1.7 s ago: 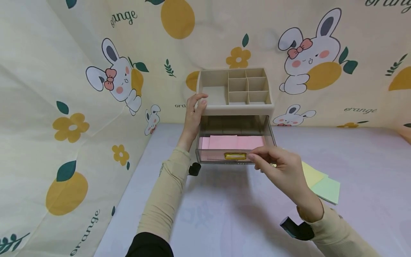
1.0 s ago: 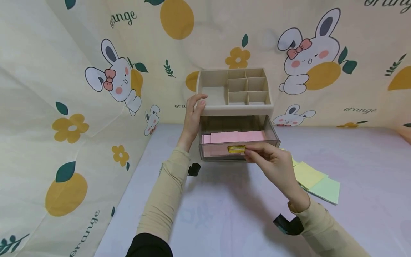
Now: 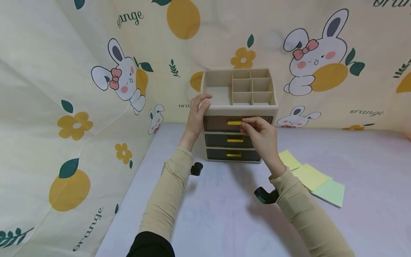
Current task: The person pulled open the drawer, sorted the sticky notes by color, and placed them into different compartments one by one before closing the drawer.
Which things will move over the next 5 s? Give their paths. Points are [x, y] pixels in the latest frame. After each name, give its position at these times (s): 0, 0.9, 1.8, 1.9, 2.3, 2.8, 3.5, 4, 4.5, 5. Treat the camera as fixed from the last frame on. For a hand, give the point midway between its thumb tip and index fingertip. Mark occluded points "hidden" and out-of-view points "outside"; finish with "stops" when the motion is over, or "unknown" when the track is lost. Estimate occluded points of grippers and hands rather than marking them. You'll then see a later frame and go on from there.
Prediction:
clear plastic drawer with gold handle: [234, 141] [235, 141] [235, 148] [236, 151] [235, 156] [236, 163] stops
right hand: [246, 123] [242, 141] [245, 154] [245, 156] [244, 166] [246, 177] [260, 170] [288, 150] [289, 157] [294, 163]

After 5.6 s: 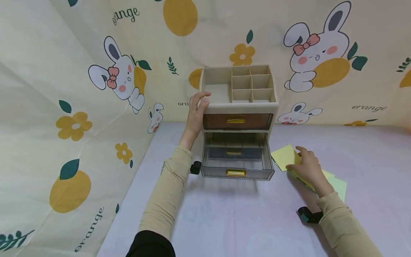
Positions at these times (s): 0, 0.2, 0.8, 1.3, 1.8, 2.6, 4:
yellow sticky note pad: [286, 158] [287, 157] [290, 154] [296, 140] [279, 136] [225, 148] [218, 161]
right hand: [295, 157] [299, 155] [305, 151] [313, 142] [297, 137] [239, 146] [231, 156]

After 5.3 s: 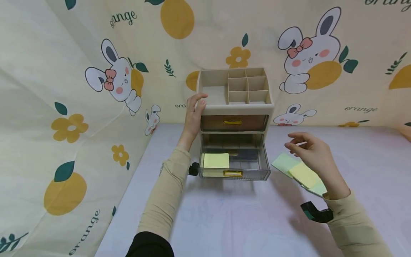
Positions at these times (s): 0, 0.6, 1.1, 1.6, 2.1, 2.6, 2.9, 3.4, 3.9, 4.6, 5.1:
yellow sticky note pad: [304, 174] [304, 174] [305, 174] [305, 173] [309, 165] [304, 149] [294, 143] [267, 140] [248, 145] [242, 157] [241, 160]
right hand: [290, 140] [315, 161] [320, 173] [320, 173] [323, 159] [321, 145] [311, 140] [285, 136] [264, 138] [253, 149] [251, 154]

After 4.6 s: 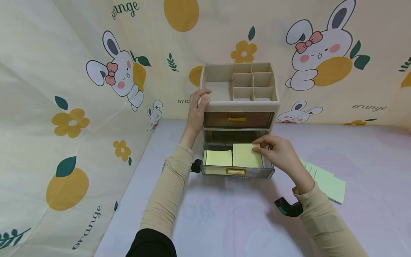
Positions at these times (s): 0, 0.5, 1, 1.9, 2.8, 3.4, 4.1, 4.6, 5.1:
clear plastic drawer with gold handle: [238, 162] [238, 162] [238, 162] [238, 162] [237, 162] [237, 160] [237, 153] [236, 143] [236, 137]
right hand: [256, 147] [255, 152] [255, 155] [257, 153] [250, 177] [246, 172] [246, 161] [243, 146] [243, 137]

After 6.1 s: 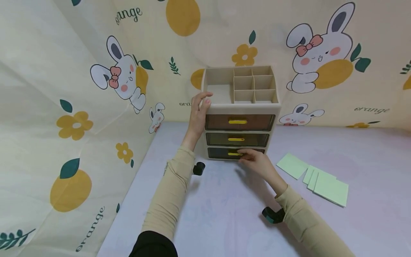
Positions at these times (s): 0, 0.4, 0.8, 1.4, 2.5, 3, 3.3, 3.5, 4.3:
clear plastic drawer with gold handle: [236, 153] [235, 153] [236, 158] [236, 169] [237, 175] stops
right hand: [243, 156] [243, 153] [243, 160] [244, 180] [260, 172] [289, 157] [297, 159] [302, 164] [303, 163]

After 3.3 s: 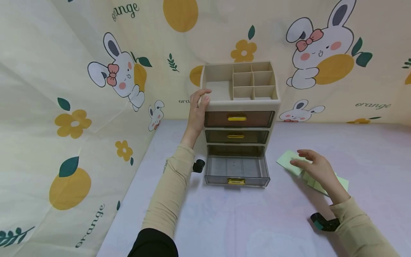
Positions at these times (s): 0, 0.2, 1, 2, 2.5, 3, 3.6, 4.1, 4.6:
green sticky note pad: [290, 163] [291, 162] [290, 163] [288, 153] [252, 155] [228, 161] [222, 168] stops
right hand: [297, 155] [302, 160] [303, 160] [303, 148] [268, 148] [239, 152] [232, 161] [233, 163] [234, 157]

